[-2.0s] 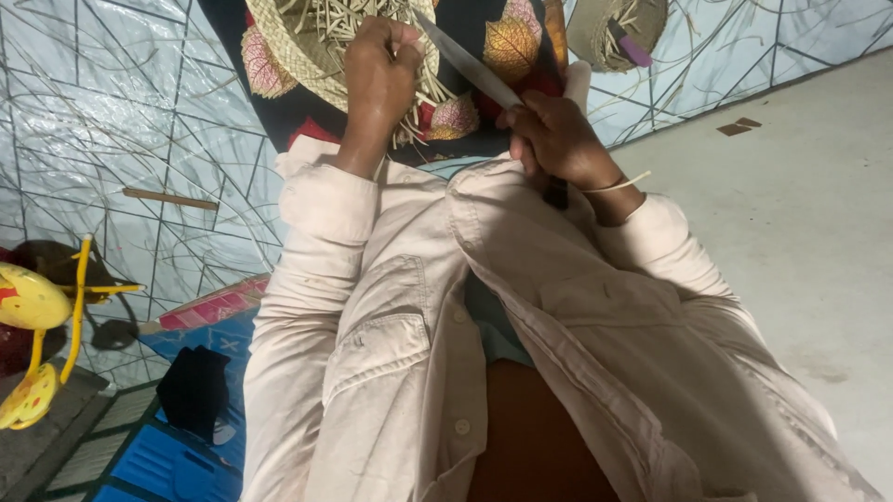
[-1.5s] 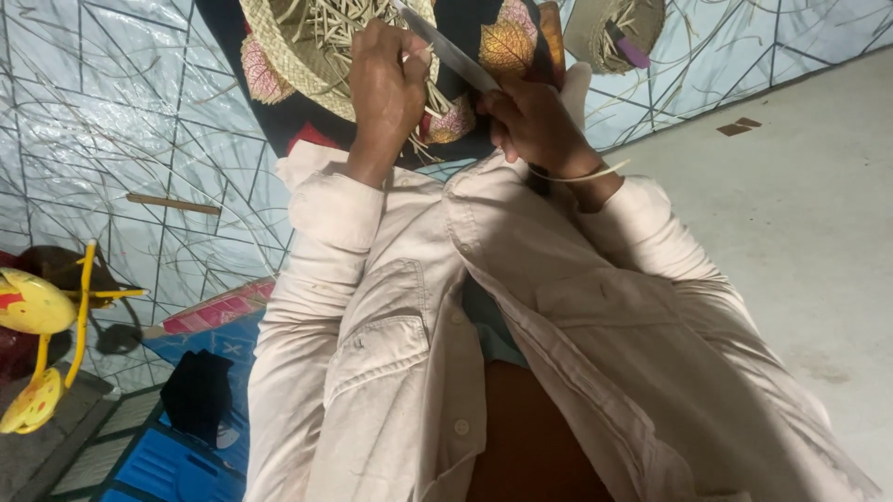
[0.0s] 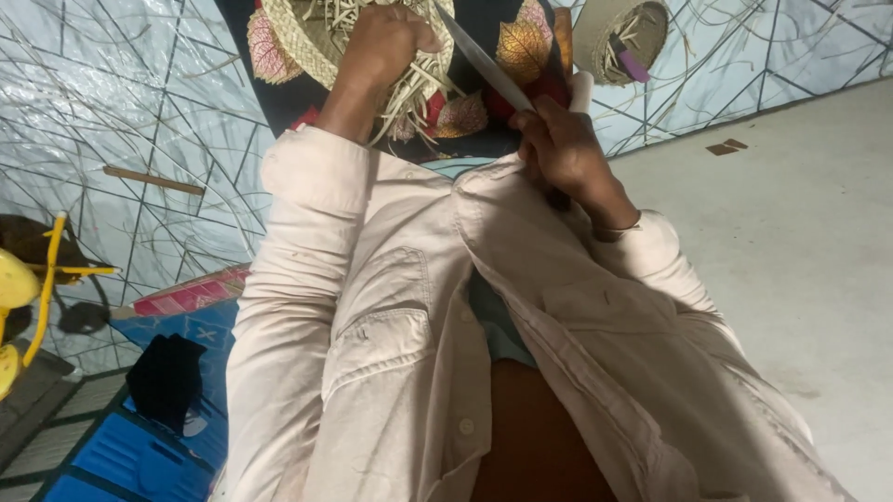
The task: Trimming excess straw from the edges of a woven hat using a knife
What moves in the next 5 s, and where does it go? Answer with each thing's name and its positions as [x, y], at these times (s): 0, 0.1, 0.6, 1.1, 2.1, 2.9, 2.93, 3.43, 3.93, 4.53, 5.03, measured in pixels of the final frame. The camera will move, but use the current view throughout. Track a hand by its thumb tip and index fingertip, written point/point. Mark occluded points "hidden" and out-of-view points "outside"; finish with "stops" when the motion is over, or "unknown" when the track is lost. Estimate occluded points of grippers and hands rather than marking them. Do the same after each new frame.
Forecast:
woven straw hat: [349, 28] [348, 28] [348, 29] [347, 30] [378, 35] [338, 26] [336, 27] [345, 29] stops
knife with black handle: [507, 89] [507, 88] [508, 89] [509, 89] [522, 75] [517, 86] [516, 86] [511, 95] stops
left hand: [428, 41]/[434, 45] [429, 38]/[428, 43] [433, 46]/[432, 2] [429, 49]/[433, 30] outside [431, 34]/[425, 33] [425, 32]/[423, 37] [428, 43]/[420, 40] [422, 20]/[431, 41] [425, 41]/[428, 32] [459, 25]/[462, 26]

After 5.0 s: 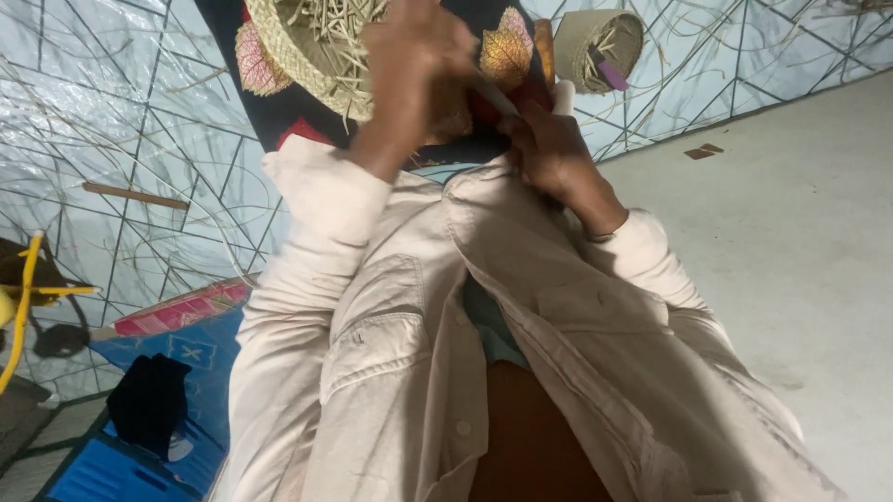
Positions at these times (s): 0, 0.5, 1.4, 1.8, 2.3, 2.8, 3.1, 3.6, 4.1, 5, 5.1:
woven straw hat: [335, 39] [313, 33] [330, 35] [332, 37] [334, 39] [329, 46] [329, 48] [335, 46] [331, 45] stops
left hand: [446, 37]/[450, 38] outside/[429, 9] [415, 41]/[417, 43] unknown

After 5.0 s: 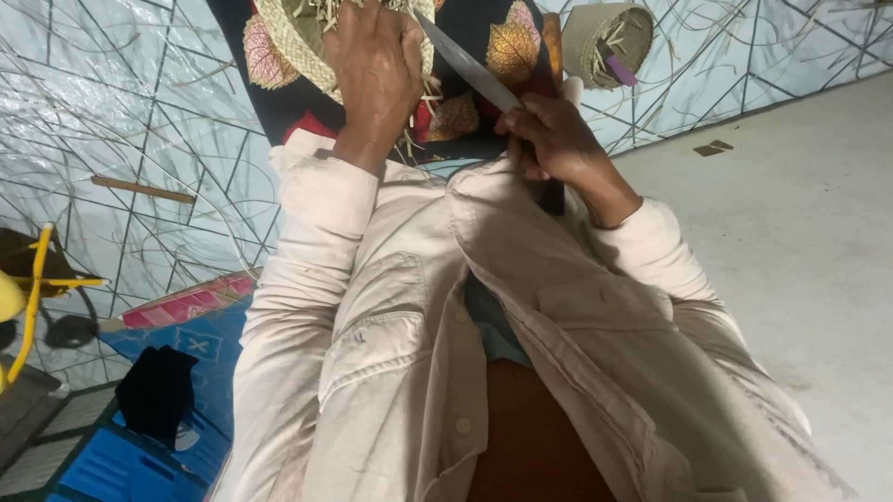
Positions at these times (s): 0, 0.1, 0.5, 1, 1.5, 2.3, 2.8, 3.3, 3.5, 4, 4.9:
woven straw hat: [329, 33] [330, 36] [387, 42] [359, 39] [333, 36] [340, 35] [336, 31] [373, 30] [374, 26] [336, 29] [344, 24]
knife with black handle: [494, 89] [490, 86] [480, 70] [515, 85] [503, 104] [487, 83] [489, 82] [483, 11] outside outside outside
left hand: [416, 32]/[410, 31] [425, 31]/[414, 28] outside unknown
right hand: [512, 113]/[505, 132] [507, 108]/[501, 129] [502, 97]/[491, 113] [534, 119]/[527, 134] [524, 131]/[522, 150] [503, 104]/[492, 121] [506, 110]/[490, 111] [460, 37]/[461, 21] [435, 26]/[438, 2] [434, 31]/[434, 12] [487, 8]/[479, 28]

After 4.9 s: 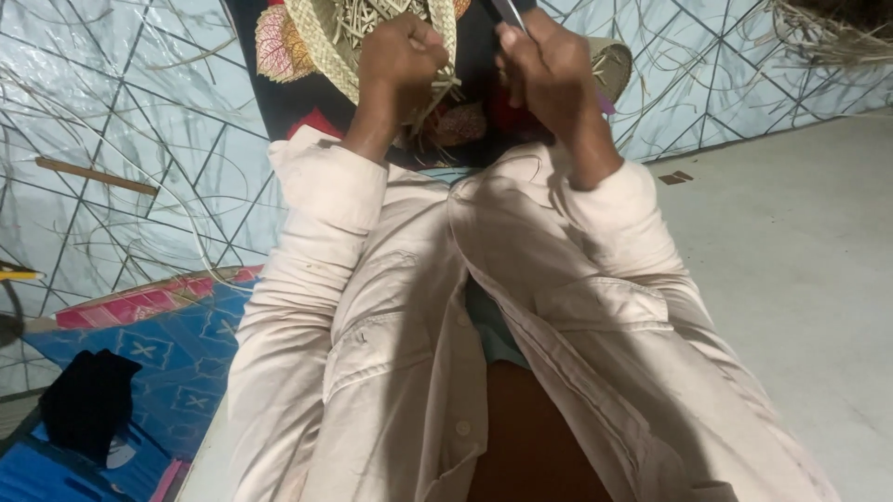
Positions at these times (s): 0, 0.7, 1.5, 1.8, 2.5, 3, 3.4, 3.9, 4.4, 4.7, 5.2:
woven straw hat: [360, 28] [362, 35] [397, 42] [389, 35] [360, 23] outside outside outside [395, 17] [392, 6] [384, 19]
knife with black handle: [511, 17] [508, 75] [533, 72] [538, 74] [521, 82] [517, 84] [517, 86] [518, 85] [540, 66] [539, 63] [566, 52]
left hand: [432, 56]/[435, 51] [435, 51]/[432, 52] [450, 31]/[452, 31] [454, 22]/[453, 22] [427, 35]/[426, 43] [420, 42]/[427, 47] [431, 45]/[435, 46] [430, 29]/[441, 40] outside outside [316, 18]/outside
right hand: [512, 30]/[501, 48] [532, 104]/[517, 79] [553, 109]/[540, 82] [556, 111]/[545, 82] [540, 117]/[527, 95] [540, 122]/[533, 95] [536, 121]/[525, 97] [542, 117]/[526, 95] [562, 102]/[547, 79] [561, 101]/[542, 83] [576, 88]/[564, 68]

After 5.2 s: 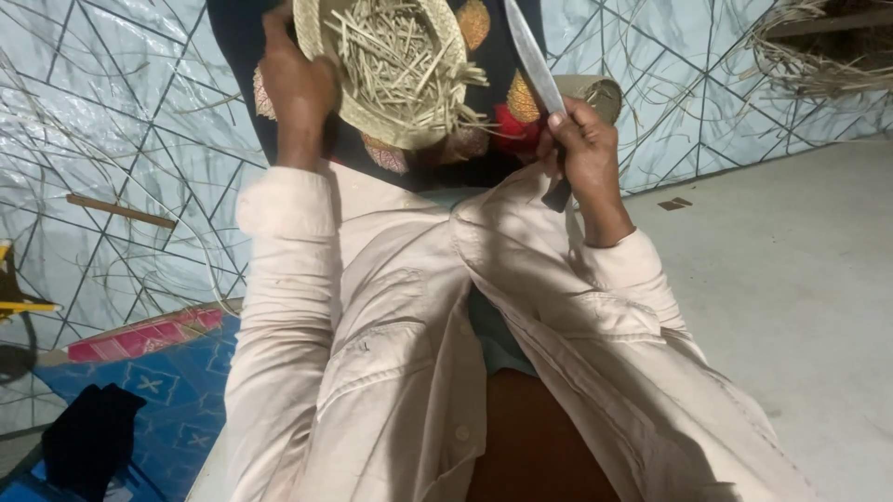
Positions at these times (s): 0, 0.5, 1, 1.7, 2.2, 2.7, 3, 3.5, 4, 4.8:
knife with black handle: [546, 86] [558, 93] [565, 93] [505, 114] [501, 122] [503, 124] [512, 123] [494, 103] stops
left hand: [319, 58]/[291, 8] [345, 90]/[328, 40] [402, 69]/[406, 41] [426, 57]/[423, 52] [433, 76]/[432, 67] [432, 70]/[435, 71] [433, 64]/[435, 67] [437, 73]/[439, 67] [449, 89]/[450, 81] [392, 47]/[413, 31]
right hand: [556, 118]/[545, 101] [557, 119]/[553, 95] [551, 124]/[542, 105] [522, 147]/[510, 132] [521, 154]/[505, 135] [522, 153]/[510, 143] [529, 157]/[516, 132] [512, 135]/[498, 119] [505, 126]/[492, 112] [506, 126]/[491, 115]

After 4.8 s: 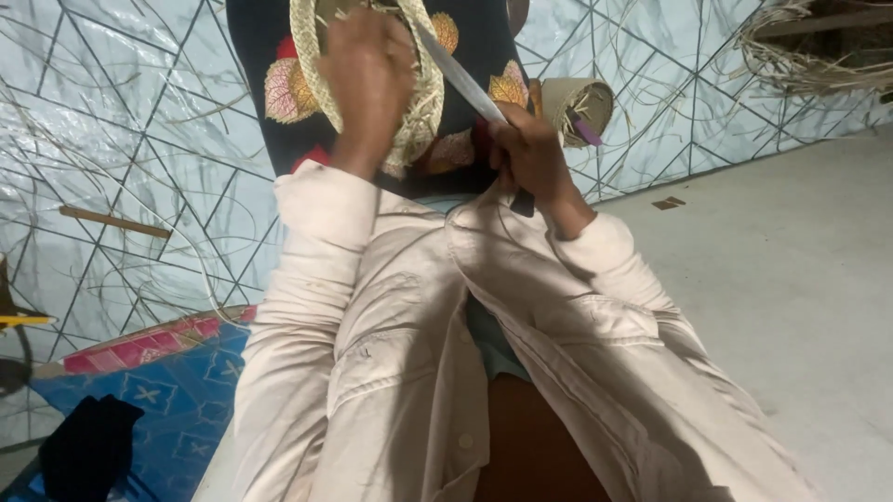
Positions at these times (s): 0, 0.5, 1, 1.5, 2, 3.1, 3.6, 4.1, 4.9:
woven straw hat: [366, 64] [359, 65] [363, 60] [364, 65] [364, 66] [363, 59] [362, 69] [386, 71] [360, 60]
knife with black handle: [483, 103] [521, 110] [493, 127] [489, 130] [477, 118] [489, 119] [485, 119] [521, 103] [516, 113]
left hand: [380, 49]/[401, 32] [399, 37]/[410, 14] [412, 72]/[412, 80] [408, 74]/[419, 84] [439, 76]/[455, 75] [419, 76]/[421, 77] [460, 74]/[463, 87] [347, 31]/[354, 37] [429, 67]/[416, 49]
right hand: [497, 126]/[481, 115] [535, 140]/[518, 121] [511, 157]/[498, 152] [508, 159]/[493, 142] [486, 131]/[471, 119] [516, 154]/[502, 143] [500, 149]/[483, 118] [542, 138]/[524, 115] [535, 143]/[517, 126]

